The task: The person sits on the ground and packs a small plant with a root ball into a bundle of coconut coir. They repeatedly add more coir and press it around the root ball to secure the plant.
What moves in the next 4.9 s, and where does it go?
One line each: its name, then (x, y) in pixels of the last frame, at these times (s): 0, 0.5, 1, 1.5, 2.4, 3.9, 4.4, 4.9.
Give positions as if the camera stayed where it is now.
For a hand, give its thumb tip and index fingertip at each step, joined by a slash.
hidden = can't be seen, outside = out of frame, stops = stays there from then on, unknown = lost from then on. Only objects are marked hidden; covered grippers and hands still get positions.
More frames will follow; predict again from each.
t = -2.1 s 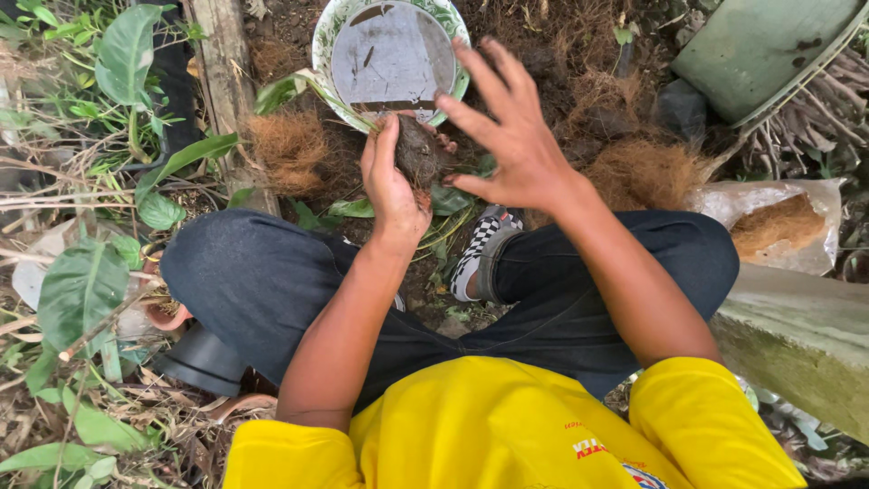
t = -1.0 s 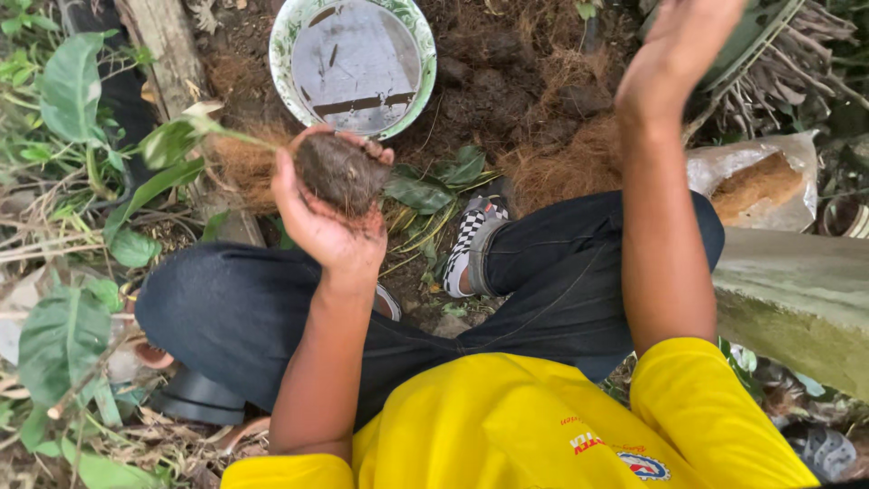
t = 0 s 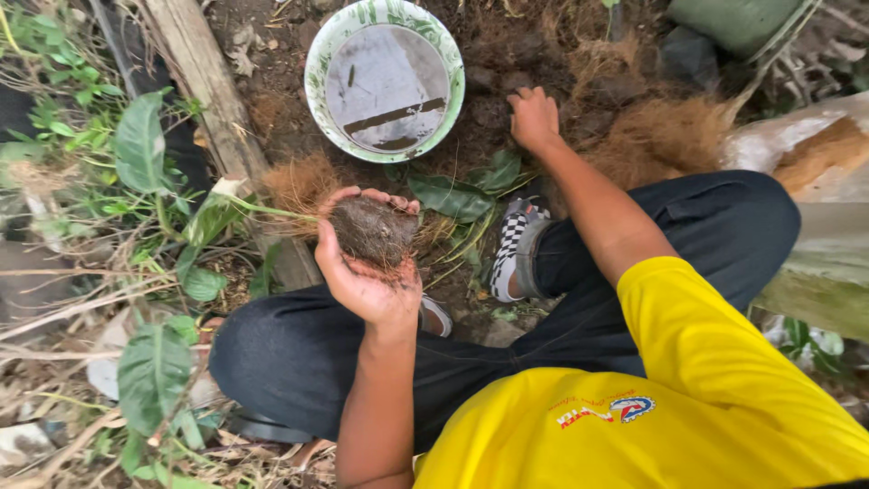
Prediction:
small plant with a brown root ball: (372, 230) (370, 223) (376, 214) (397, 206) (410, 215) (404, 240) (413, 204) (409, 232)
left hand: (316, 225)/(347, 192) (317, 220)/(349, 190) (329, 206)/(357, 180) (354, 192)/(385, 176) (388, 191)/(394, 183) (393, 203)/(385, 212) (367, 198)/(393, 177) (375, 202)/(391, 202)
right hand: (499, 105)/(494, 82) (494, 118)/(503, 95) (497, 115)/(505, 92) (493, 21)/(499, 2) (457, 230)/(416, 197) (442, 234)/(438, 194) (435, 219)/(429, 174) (441, 226)/(431, 189)

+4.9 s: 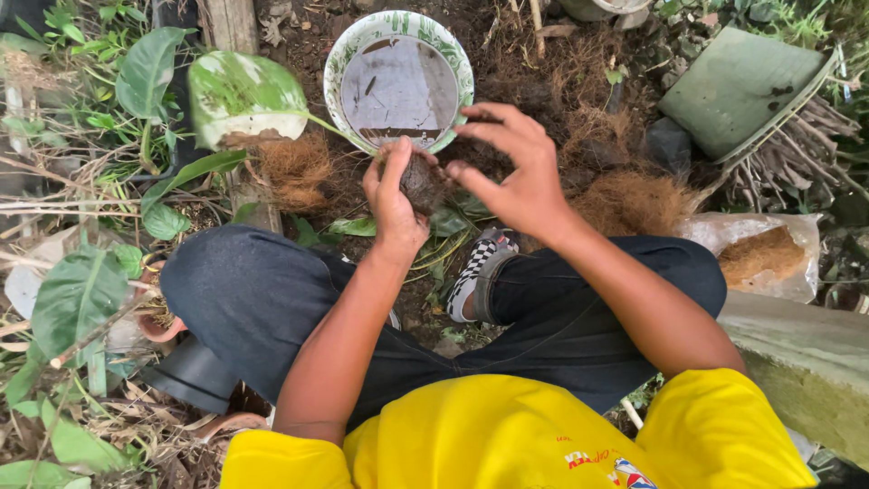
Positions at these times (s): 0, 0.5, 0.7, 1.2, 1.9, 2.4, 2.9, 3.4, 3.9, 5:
small plant with a brown root ball: (420, 181) (407, 177) (408, 157) (441, 160) (463, 159) (440, 167) (416, 165) (451, 150) (454, 142) (452, 157)
left hand: (398, 142)/(411, 149) (384, 133)/(398, 146) (373, 134)/(396, 131) (402, 145)/(427, 137) (400, 141)/(434, 144) (402, 154)/(439, 140) (388, 141)/(408, 142) (396, 146)/(427, 137) (377, 153)/(418, 129) (404, 150)/(438, 150)
right hand: (455, 173)/(457, 133) (457, 165)/(459, 124) (464, 156)/(467, 118) (444, 191)/(452, 139) (473, 162)/(474, 142) (460, 177)/(450, 139) (476, 134)/(482, 90) (446, 171)/(455, 147) (448, 170)/(445, 127) (452, 177)/(456, 145)

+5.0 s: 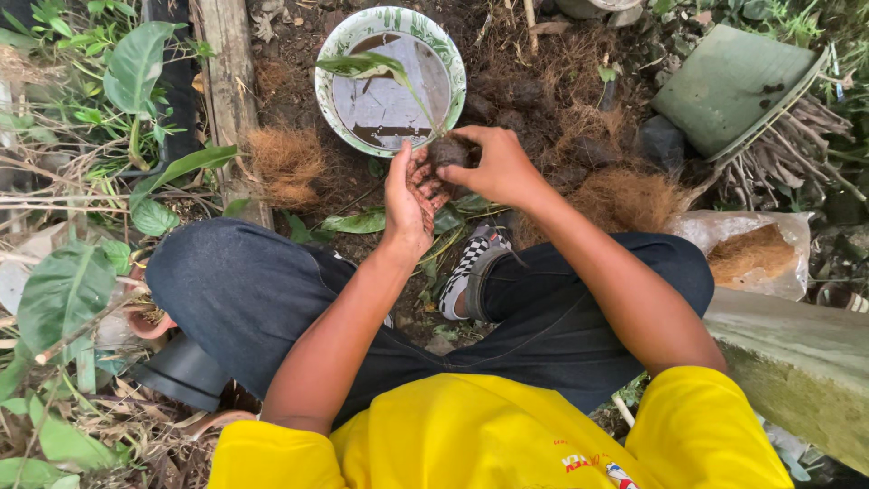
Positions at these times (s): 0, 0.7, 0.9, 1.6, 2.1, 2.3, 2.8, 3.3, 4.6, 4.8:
small plant with a brown root ball: (448, 153) (419, 177) (411, 171) (452, 151) (421, 178) (416, 165) (444, 148) (463, 145) (465, 142) (437, 160)
left hand: (400, 145)/(434, 147) (385, 150)/(425, 142) (378, 148)/(412, 140) (371, 145)/(406, 127) (381, 145)/(425, 144) (377, 143)/(412, 138) (387, 142)/(426, 131) (379, 145)/(418, 130) (390, 147)/(435, 134) (388, 154)/(436, 137)
right hand: (447, 174)/(452, 142) (474, 136)/(485, 66) (460, 147)/(465, 99) (449, 152)/(447, 126) (451, 155)/(467, 98) (439, 169)/(453, 116) (438, 178)/(450, 138) (464, 152)/(461, 129) (461, 158)/(462, 130) (461, 172)/(461, 120)

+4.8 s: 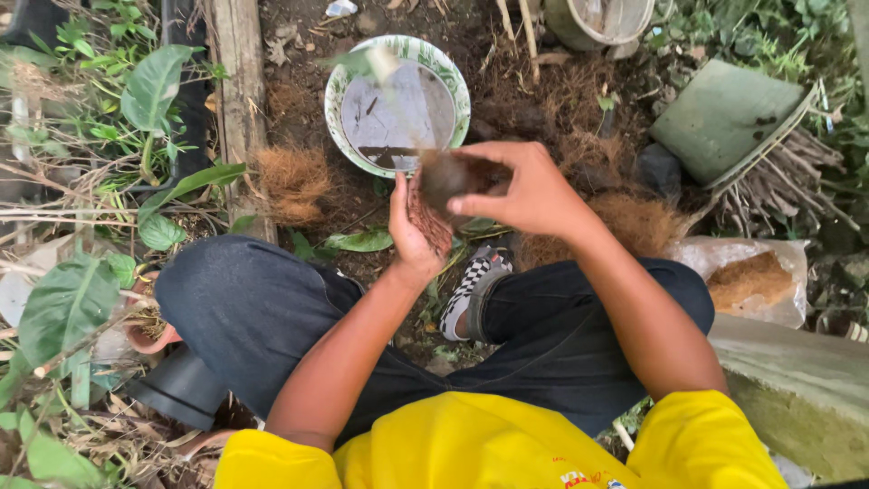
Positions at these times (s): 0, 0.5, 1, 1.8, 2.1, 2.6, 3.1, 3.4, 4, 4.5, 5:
small plant with a brown root ball: (443, 182) (425, 182) (473, 171) (433, 175) (449, 172) (416, 188) (439, 171) (460, 165) (414, 187) (460, 152) (425, 194)
left hand: (394, 174)/(441, 160) (393, 168)/(425, 156) (402, 170)/(439, 156) (399, 171)/(423, 163) (383, 168)/(426, 158) (372, 169)/(419, 157) (390, 165)/(433, 153) (385, 166)/(429, 146) (367, 170)/(415, 149) (370, 172)/(417, 137) (364, 167)/(429, 155)
right hand: (466, 194)/(467, 144) (448, 186)/(457, 146) (473, 174)/(467, 150) (433, 201)/(446, 169) (450, 182)/(449, 157) (460, 169)/(468, 126) (438, 194)/(447, 155) (465, 166)/(461, 139) (456, 172)/(457, 133) (450, 173)/(457, 140) (455, 163)/(461, 120)

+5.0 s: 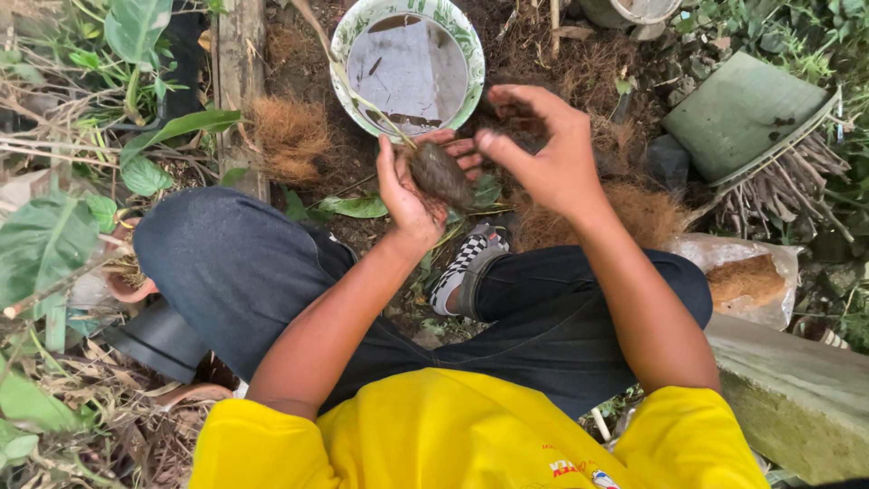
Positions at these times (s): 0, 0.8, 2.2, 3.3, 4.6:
small plant with a brown root ball: (439, 174) (477, 137) (445, 165) (401, 151) (378, 125)
left hand: (376, 138)/(447, 132) (396, 136)/(444, 126) (415, 143)/(454, 139) (374, 121)/(403, 123) (287, 101)/(367, 72)
right hand: (478, 145)/(489, 99) (464, 160)/(466, 123) (476, 154)/(486, 110) (547, 63)/(562, 44) unknown

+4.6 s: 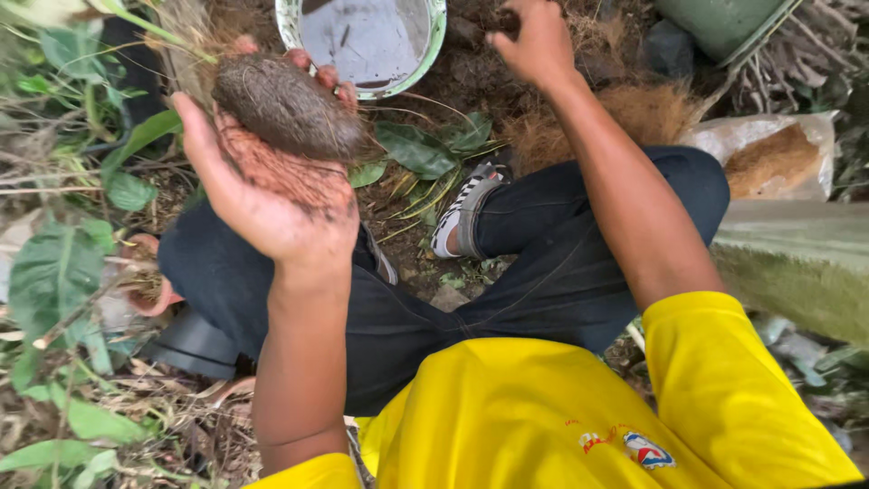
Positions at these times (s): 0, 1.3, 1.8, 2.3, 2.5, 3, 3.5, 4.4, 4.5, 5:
small plant with a brown root ball: (285, 106) (344, 140) (348, 139) (340, 137) (338, 138) (344, 135) (350, 154) (331, 143) stops
left hand: (177, 103)/(256, 52) (282, 128)/(322, 104) (308, 136)/(331, 106) (308, 133)/(330, 107) (303, 136)/(325, 107) (296, 126)/(325, 97) (322, 118)/(338, 109) (299, 130)/(309, 110) (300, 131)/(308, 111) (307, 130)/(309, 112)

